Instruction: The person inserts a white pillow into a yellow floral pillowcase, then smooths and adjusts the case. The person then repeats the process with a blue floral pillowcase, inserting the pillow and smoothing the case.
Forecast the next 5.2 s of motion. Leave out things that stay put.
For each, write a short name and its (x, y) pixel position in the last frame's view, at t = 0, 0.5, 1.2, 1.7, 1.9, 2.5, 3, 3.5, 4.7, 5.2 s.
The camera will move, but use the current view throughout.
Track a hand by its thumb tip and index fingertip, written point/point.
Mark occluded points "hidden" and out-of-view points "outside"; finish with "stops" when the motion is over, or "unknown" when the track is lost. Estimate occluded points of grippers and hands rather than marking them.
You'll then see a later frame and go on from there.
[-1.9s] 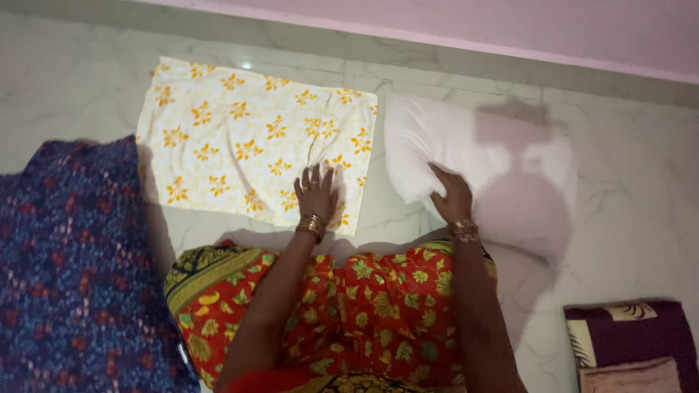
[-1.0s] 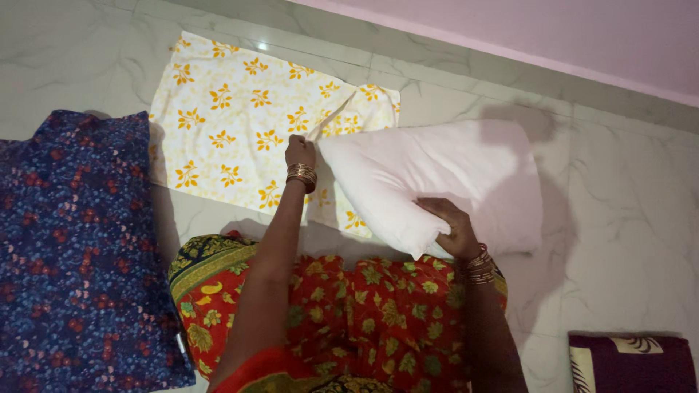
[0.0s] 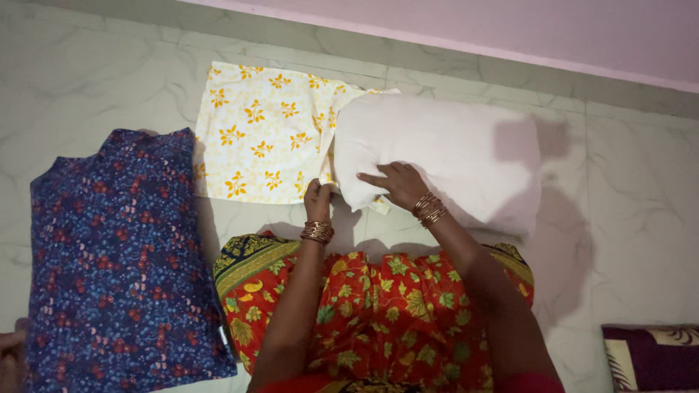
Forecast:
white pillow: (439, 159) (430, 159) (425, 161) (431, 152) (426, 180) (420, 198) (417, 199) (417, 208) (411, 219) (420, 212)
yellow floral pillowcase: (278, 134) (274, 147) (275, 152) (277, 159) (277, 160) (278, 161) (273, 154) (290, 149) (331, 146) (328, 145)
left hand: (331, 185)/(331, 183) (344, 191)/(338, 189) (348, 193)/(340, 188) (346, 187)/(343, 189) (351, 190)/(344, 191) (347, 190)/(337, 199) (350, 122)/(344, 102) (381, 127)/(381, 125) (325, 210)/(315, 211) (337, 200)/(330, 197)
right hand: (384, 186)/(356, 174) (354, 169)/(349, 140) (348, 180)/(336, 164) (443, 183)/(427, 151) (428, 202)/(406, 180) (387, 131)/(403, 111) (385, 146)/(393, 133) (381, 159)/(388, 134) (403, 182)/(414, 171) (361, 212)/(356, 183)

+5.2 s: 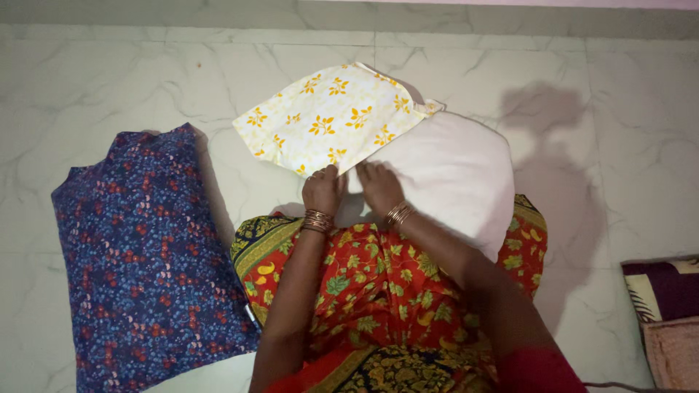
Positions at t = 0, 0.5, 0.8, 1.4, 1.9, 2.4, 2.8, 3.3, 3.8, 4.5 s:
white pillow: (426, 177) (443, 173) (448, 173) (432, 169) (435, 165) (419, 181) (408, 197) (398, 207) (405, 245) (401, 222)
yellow floral pillowcase: (325, 120) (335, 125) (345, 136) (333, 129) (321, 126) (320, 131) (303, 134) (297, 147) (330, 148) (347, 134)
left hand: (342, 175)/(334, 173) (386, 180)/(375, 182) (406, 202)/(398, 201) (380, 203)/(374, 199) (373, 212)/(364, 213) (392, 205)/(381, 210) (399, 133)/(392, 103) (398, 134)/(395, 132) (463, 176)/(459, 175) (357, 212)/(345, 200)
right hand: (367, 184)/(358, 156) (381, 154)/(382, 137) (381, 147)/(380, 146) (353, 171)/(354, 154) (369, 164)/(369, 145) (408, 138)/(430, 110) (400, 151)/(404, 132) (390, 159)/(394, 138) (397, 165)/(400, 153) (412, 154)/(415, 139)

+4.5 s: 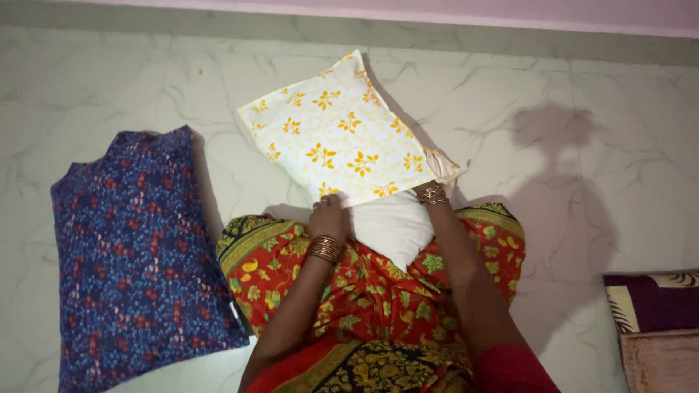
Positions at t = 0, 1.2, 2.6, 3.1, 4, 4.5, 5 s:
white pillow: (390, 222) (406, 196) (417, 190) (408, 183) (419, 183) (421, 181) (427, 174)
yellow floral pillowcase: (339, 133) (310, 132) (331, 126) (322, 121) (327, 136) stops
left hand: (346, 209)/(335, 198) (338, 197)/(325, 189) (357, 213)/(353, 219) (368, 232)/(365, 233) (383, 250)/(375, 250) (327, 164)/(295, 149) (334, 175)/(303, 157)
right hand: (402, 156)/(406, 141) (359, 194)/(356, 177) (355, 211)/(355, 197) (331, 181)/(330, 162) (349, 227)/(344, 207) (348, 216)/(348, 199) (366, 211)/(370, 191)

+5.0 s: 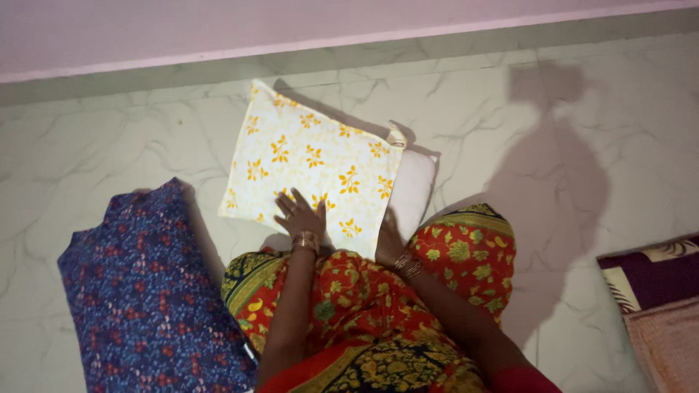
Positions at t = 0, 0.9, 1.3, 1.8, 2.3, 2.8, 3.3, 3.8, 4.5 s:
white pillow: (412, 190) (391, 203) (381, 229) (386, 229) (390, 206) (395, 172) (384, 211) (400, 201) (394, 208)
yellow floral pillowcase: (311, 170) (290, 167) (300, 169) (301, 166) (312, 162) (324, 147) (332, 150) stops
left hand: (322, 203)/(290, 190) (400, 156)/(380, 155) (435, 158)/(430, 158) (399, 203)/(400, 189) (369, 230)/(392, 203) (390, 212)/(400, 189) (366, 258)/(359, 251) (385, 243)/(384, 236) (375, 238)/(371, 233)
right hand: (358, 235)/(359, 215) (400, 199)/(396, 184) (386, 188)/(382, 175) (397, 183)/(404, 185) (406, 232)/(405, 225) (392, 251)/(383, 239) (435, 196)/(429, 189) (431, 177)/(428, 164) (427, 161)/(442, 137)

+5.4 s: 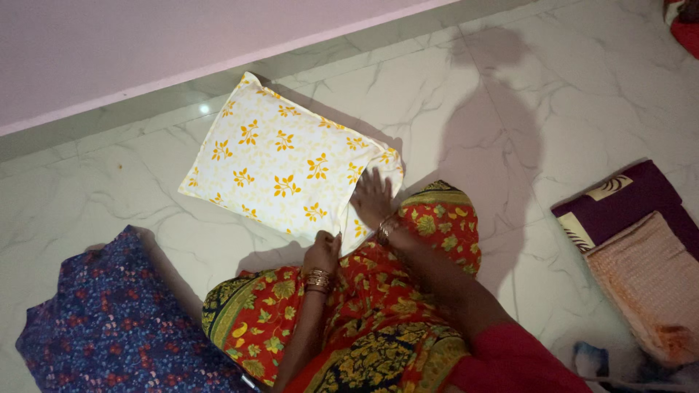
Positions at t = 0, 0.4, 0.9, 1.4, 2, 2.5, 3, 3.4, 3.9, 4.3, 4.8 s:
yellow floral pillowcase: (288, 164) (287, 162) (290, 159) (294, 152) (296, 150) (299, 148) (307, 160) (308, 163) (327, 169) (318, 174) (326, 170)
left hand: (338, 237)/(330, 241) (351, 229)/(345, 230) (348, 237)/(335, 243) (343, 230)/(339, 225) (341, 212)/(343, 212) (349, 214)/(346, 212) (373, 216)/(371, 212) (359, 218)/(356, 209) (297, 199)/(290, 188) (312, 199)/(298, 184) (311, 198)/(300, 182)
right hand: (352, 197)/(357, 179) (350, 163)/(354, 144) (336, 199)/(333, 178) (362, 198)/(362, 187) (355, 227)/(360, 213) (361, 212)/(362, 216) (377, 214)/(370, 209) (371, 213)/(378, 212) (412, 186)/(415, 181) (415, 158)/(420, 157) (436, 146)/(425, 152)

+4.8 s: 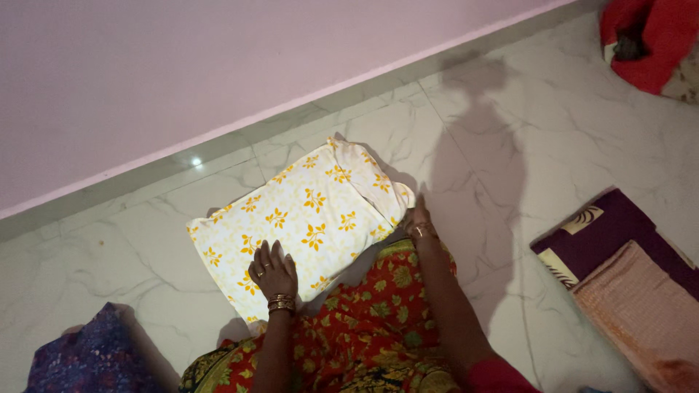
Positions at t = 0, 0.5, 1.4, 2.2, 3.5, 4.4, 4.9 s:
yellow floral pillowcase: (301, 226) (299, 225) (301, 224) (323, 205) (314, 226) (314, 223) (303, 230)
left hand: (288, 257)/(275, 242) (289, 257)/(276, 242) (339, 168)/(328, 153) (324, 123)/(319, 125) outside outside (269, 266)/(287, 235)
right hand: (409, 191)/(399, 197) (409, 195)/(408, 204) (412, 189)/(415, 183) (425, 179)/(427, 175) (418, 192)/(420, 192) (391, 215)/(395, 207) (371, 250)/(372, 237)

